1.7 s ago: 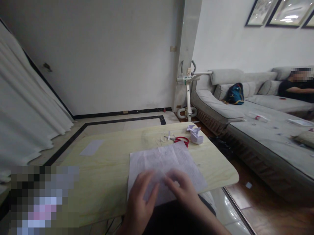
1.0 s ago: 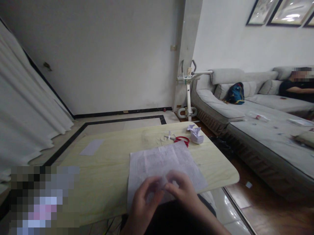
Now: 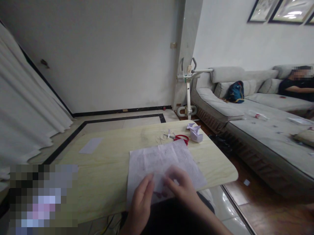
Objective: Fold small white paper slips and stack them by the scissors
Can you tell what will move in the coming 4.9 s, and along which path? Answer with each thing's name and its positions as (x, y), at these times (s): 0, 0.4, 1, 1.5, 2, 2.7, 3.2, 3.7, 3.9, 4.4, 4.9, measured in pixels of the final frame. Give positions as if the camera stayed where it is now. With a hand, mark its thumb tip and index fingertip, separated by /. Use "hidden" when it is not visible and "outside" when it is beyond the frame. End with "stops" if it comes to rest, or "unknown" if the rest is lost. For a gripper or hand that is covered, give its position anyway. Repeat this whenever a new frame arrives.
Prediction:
left hand: (154, 180)/(154, 175) (152, 178)/(153, 178) (162, 182)/(164, 181) (164, 183)/(162, 182) (157, 181)/(159, 186) (161, 181)/(160, 189) (161, 183)/(161, 191) (162, 182)/(163, 190) stops
right hand: (164, 178)/(168, 184) (163, 179)/(166, 185) (163, 179)/(166, 185) (164, 178)/(165, 185) (163, 177)/(163, 186) (162, 179)/(163, 187) (162, 178)/(163, 188) (162, 178)/(162, 187) (161, 178)/(163, 188) (161, 177)/(163, 188) (161, 178)/(165, 191)

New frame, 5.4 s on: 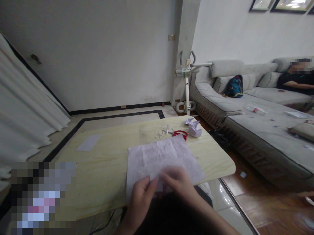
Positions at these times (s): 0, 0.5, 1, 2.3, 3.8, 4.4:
small white paper slip: (157, 181) (157, 183) (160, 179) (164, 180) (158, 184) (159, 185)
left hand: (159, 178)/(158, 190) (158, 178)/(159, 191) (157, 180)/(156, 194) (160, 185)/(157, 202) (152, 178)/(156, 175) (156, 179)/(158, 185)
right hand: (159, 173)/(162, 183) (159, 175)/(162, 183) (159, 175)/(168, 181) (166, 170)/(171, 184) (161, 180)/(161, 183) (162, 177)/(163, 181)

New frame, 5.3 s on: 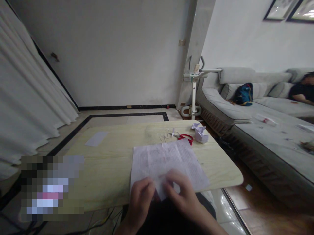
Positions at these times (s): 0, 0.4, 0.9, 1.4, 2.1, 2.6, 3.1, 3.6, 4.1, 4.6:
small white paper slip: (161, 188) (160, 188) (158, 189) (160, 183) (158, 176) (159, 175) (163, 180) (161, 181) stops
left hand: (154, 182)/(153, 198) (153, 182)/(153, 200) (152, 182)/(152, 198) (156, 176)/(157, 182) (157, 175)/(161, 183) (157, 175)/(159, 183) (166, 187)/(165, 182) stops
right hand: (166, 183)/(161, 185) (165, 183)/(160, 184) (165, 188)/(159, 184) (167, 182)/(157, 179) (163, 177)/(162, 180) (164, 176)/(165, 179) (164, 176)/(167, 180) (164, 176)/(167, 180) (165, 175)/(168, 180) (166, 174)/(168, 180)

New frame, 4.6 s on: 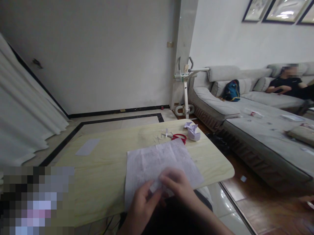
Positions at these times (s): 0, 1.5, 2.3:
left hand: (161, 188)/(162, 186) (155, 189)/(153, 184) (154, 179)/(156, 187)
right hand: (160, 177)/(163, 183) (158, 180)/(165, 186) (155, 186)/(158, 193)

